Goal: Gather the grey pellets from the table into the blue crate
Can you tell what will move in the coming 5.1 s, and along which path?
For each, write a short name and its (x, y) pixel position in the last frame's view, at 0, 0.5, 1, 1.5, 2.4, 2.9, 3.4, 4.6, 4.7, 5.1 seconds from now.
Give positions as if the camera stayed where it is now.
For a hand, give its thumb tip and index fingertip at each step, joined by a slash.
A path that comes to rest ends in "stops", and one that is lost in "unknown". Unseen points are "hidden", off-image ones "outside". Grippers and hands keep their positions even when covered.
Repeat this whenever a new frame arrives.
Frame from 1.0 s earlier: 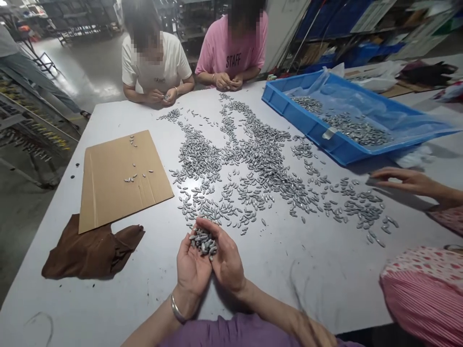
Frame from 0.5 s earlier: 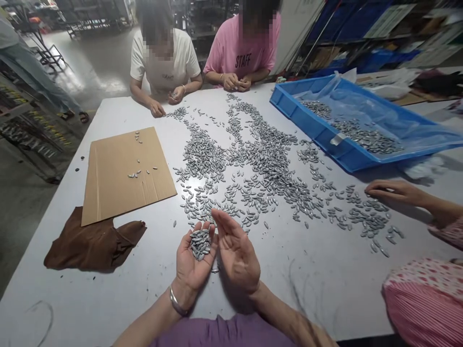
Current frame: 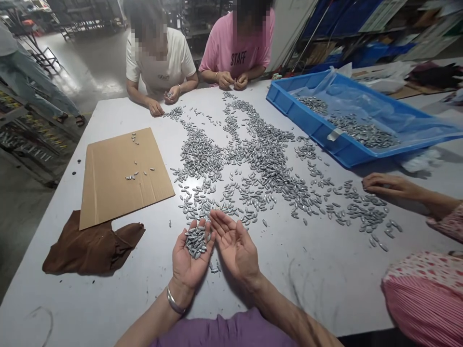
handful of grey pellets: (196, 241) (191, 243) (200, 252) (201, 250) (309, 162) hidden hidden hidden hidden hidden
left hand: (190, 230)/(192, 221) (177, 230)/(188, 225) (180, 243)/(197, 237) (161, 257)/(176, 230) unknown
right hand: (239, 219)/(220, 214) (209, 227)/(201, 225) (198, 233)/(195, 231) (200, 234)/(195, 230) (317, 150)/(312, 145) unknown

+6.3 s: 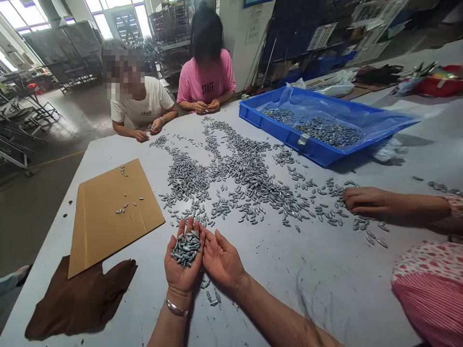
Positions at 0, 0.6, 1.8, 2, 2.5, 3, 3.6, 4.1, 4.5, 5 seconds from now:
handful of grey pellets: (186, 249) (190, 251) (189, 249) (192, 250) stops
left hand: (175, 234)/(183, 220) (171, 237)/(182, 222) (171, 237)/(177, 223) (179, 237)/(179, 224) (167, 238)/(177, 223) (165, 238)/(176, 222) (168, 236)/(178, 225) (160, 240)/(176, 225) (180, 236)/(178, 226) (158, 242)/(174, 226)
right hand: (214, 228)/(197, 226) (209, 232)/(197, 228) (209, 233)/(195, 228) (208, 233)/(195, 229) (208, 234)/(194, 229) (207, 233)/(194, 229) (205, 234)/(194, 230) stops

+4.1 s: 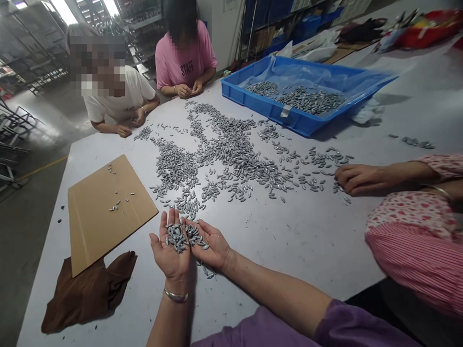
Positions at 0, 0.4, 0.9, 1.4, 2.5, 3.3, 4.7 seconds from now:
handful of grey pellets: (183, 237) (187, 236) (185, 238) (185, 239) (190, 237) (201, 228) (215, 238)
left hand: (152, 231)/(166, 215) (171, 225)/(168, 216) (151, 233)/(164, 217) (149, 236)/(167, 216) (146, 240)/(165, 214) (168, 230)/(177, 217) (196, 229)/(202, 220)
right hand: (195, 219)/(183, 219) (195, 219)/(183, 218) (195, 221)/(182, 219) (195, 221)/(184, 219) (194, 221)/(183, 219) (204, 215)/(196, 210) (226, 226)/(216, 220)

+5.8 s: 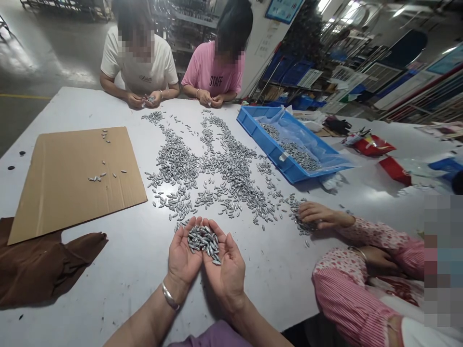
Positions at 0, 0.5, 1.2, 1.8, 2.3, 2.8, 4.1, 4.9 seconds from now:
handful of grey pellets: (204, 242) (202, 242) (195, 243) (195, 242) (187, 238) (184, 236) (186, 239) (183, 242)
left hand: (184, 227)/(192, 218) (185, 227)/(192, 220) (188, 228)/(193, 222) (185, 228)/(191, 220) (176, 224)/(185, 212) (175, 222)/(183, 208) (184, 224)/(181, 210) (160, 220)/(178, 220)
right hand: (229, 232)/(213, 224) (224, 236)/(211, 223) (215, 243)/(207, 224) (235, 238)/(223, 218) (222, 226)/(206, 215) (218, 223)/(202, 215) (198, 227)/(190, 219) (192, 230)/(188, 223)

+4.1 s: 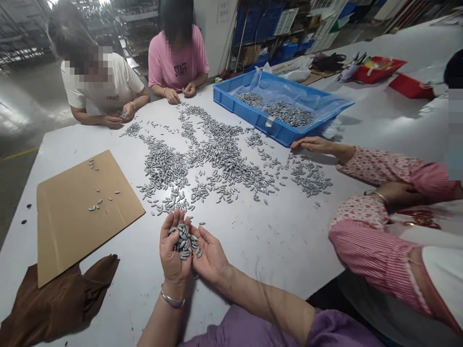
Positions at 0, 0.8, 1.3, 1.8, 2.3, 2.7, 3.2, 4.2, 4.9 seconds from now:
handful of grey pellets: (184, 242) (182, 246) (185, 244) (188, 244) (191, 243) (202, 233) (200, 237) (201, 241) (194, 247)
left hand: (177, 229)/(171, 217) (152, 233)/(170, 228) (151, 236)/(171, 224) (150, 243)/(168, 221) (157, 246)/(169, 225) (178, 232)/(186, 220) (179, 232)/(186, 221) (181, 232)/(187, 221) (187, 231)/(190, 221)
right hand: (196, 226)/(187, 221) (191, 230)/(184, 226) (191, 230)/(184, 224) (191, 230)/(184, 226) (193, 228)/(186, 225) (212, 219)/(198, 216) (216, 222)/(200, 215) (216, 226)/(198, 218) (214, 244)/(193, 224)

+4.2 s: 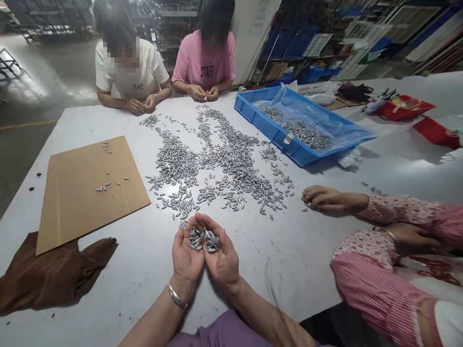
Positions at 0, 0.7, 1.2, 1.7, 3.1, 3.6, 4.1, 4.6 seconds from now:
handful of grey pellets: (203, 240) (197, 244) (193, 238) (189, 242) (226, 212) hidden hidden hidden
small cluster of grey pellets: hidden hidden hidden hidden hidden hidden (178, 217) (174, 199)
left hand: (184, 228)/(192, 218) (189, 228)/(194, 219) (182, 224)/(189, 214) (171, 227)/(185, 222) (158, 241)/(161, 238) unknown
right hand: (223, 228)/(205, 217) (223, 244)/(202, 221) (227, 219)/(210, 212) (202, 226)/(197, 223) (229, 199)/(225, 193) (347, 95)/(339, 95) unknown

